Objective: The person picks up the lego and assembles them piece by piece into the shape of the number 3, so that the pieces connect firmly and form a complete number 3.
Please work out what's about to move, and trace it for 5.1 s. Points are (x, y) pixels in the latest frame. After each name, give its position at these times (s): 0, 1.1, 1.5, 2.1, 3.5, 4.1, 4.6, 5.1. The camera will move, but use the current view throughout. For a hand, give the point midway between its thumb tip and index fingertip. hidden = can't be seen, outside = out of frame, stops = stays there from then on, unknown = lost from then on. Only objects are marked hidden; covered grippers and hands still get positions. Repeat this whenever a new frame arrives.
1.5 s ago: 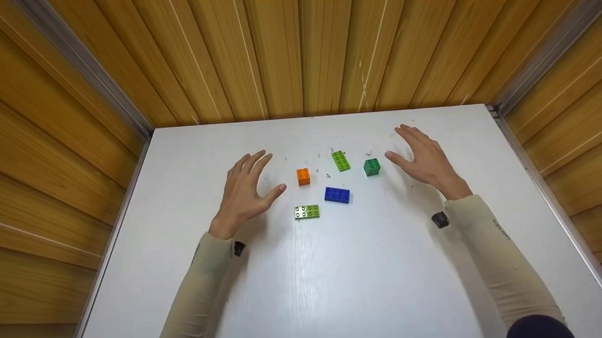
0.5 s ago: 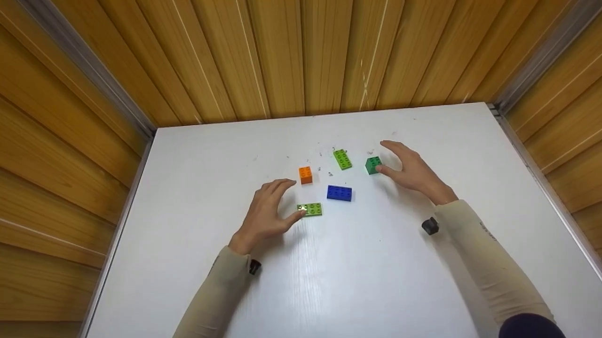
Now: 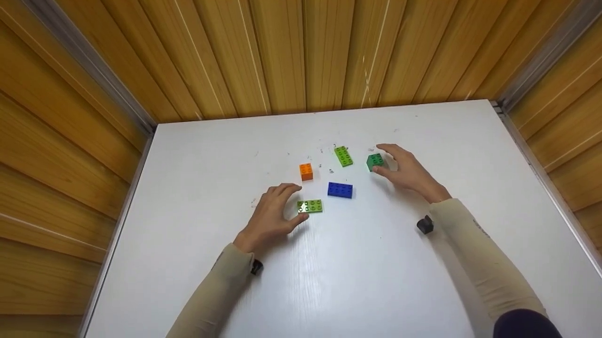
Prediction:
dark green square lego brick: (374, 161) (375, 163) (376, 162) (374, 163) (355, 179) (347, 185) (340, 190) (334, 195)
left hand: (310, 205) (309, 211) (311, 212) (315, 214) (319, 212) stops
right hand: (380, 160) (380, 163) (381, 163) (380, 164) (359, 182) (350, 188) (343, 194) (338, 199)

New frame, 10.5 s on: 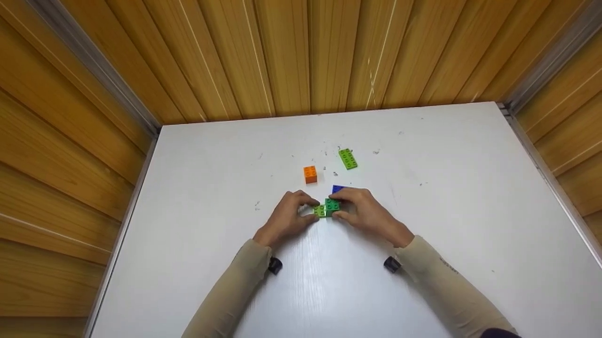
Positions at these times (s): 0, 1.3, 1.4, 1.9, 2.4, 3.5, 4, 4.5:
right hand: (336, 210) (346, 202) (347, 200) (349, 197) (350, 196) (350, 197) (351, 197) (352, 192)

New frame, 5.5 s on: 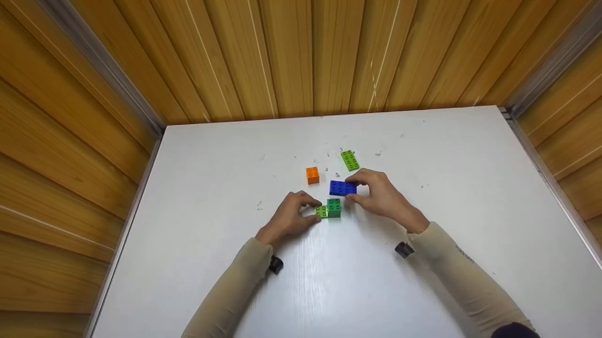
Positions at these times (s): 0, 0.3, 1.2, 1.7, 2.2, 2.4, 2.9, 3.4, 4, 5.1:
blue flat lego plate: (343, 188) (341, 190) (333, 196) (330, 198) (329, 201) stops
right hand: (350, 193) (348, 195) (340, 201) (337, 203) stops

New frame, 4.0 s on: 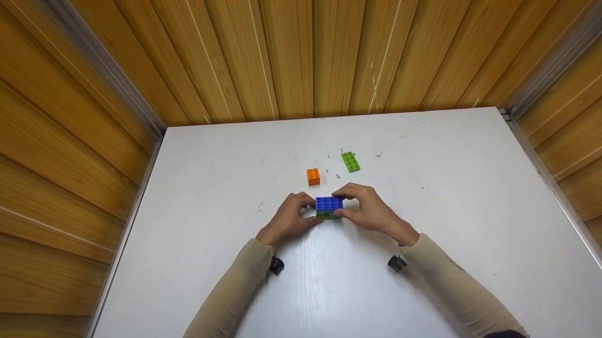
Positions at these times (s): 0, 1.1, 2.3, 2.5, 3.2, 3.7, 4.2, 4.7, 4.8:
left hand: (327, 217) (327, 217) (327, 217) (327, 218) (327, 216) (328, 216) (322, 213) (316, 196) (316, 194)

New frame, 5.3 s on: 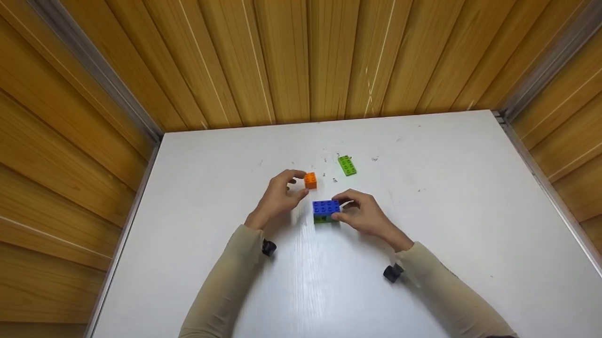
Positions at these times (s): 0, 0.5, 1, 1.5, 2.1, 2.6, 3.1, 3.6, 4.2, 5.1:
lime green flat lego plate: (324, 220) (324, 220) (326, 216) (329, 211) (331, 205) stops
dark green square lego brick: (330, 219) (330, 219) (333, 214) (335, 209) (337, 203) stops
blue flat lego plate: (325, 207) (326, 207) (329, 203) (332, 198) (334, 193) stops
orange square lego brick: (310, 180) (310, 180) (310, 180) (310, 180) (310, 179) (306, 176) (306, 173) (309, 171) (317, 171) (328, 175)
left hand: (312, 186) (312, 182) (313, 183) (314, 182) (316, 182) (312, 178) (312, 175) (315, 174) (323, 174) (334, 178)
right hand: (336, 212) (337, 212) (340, 208) (343, 203) (345, 198) stops

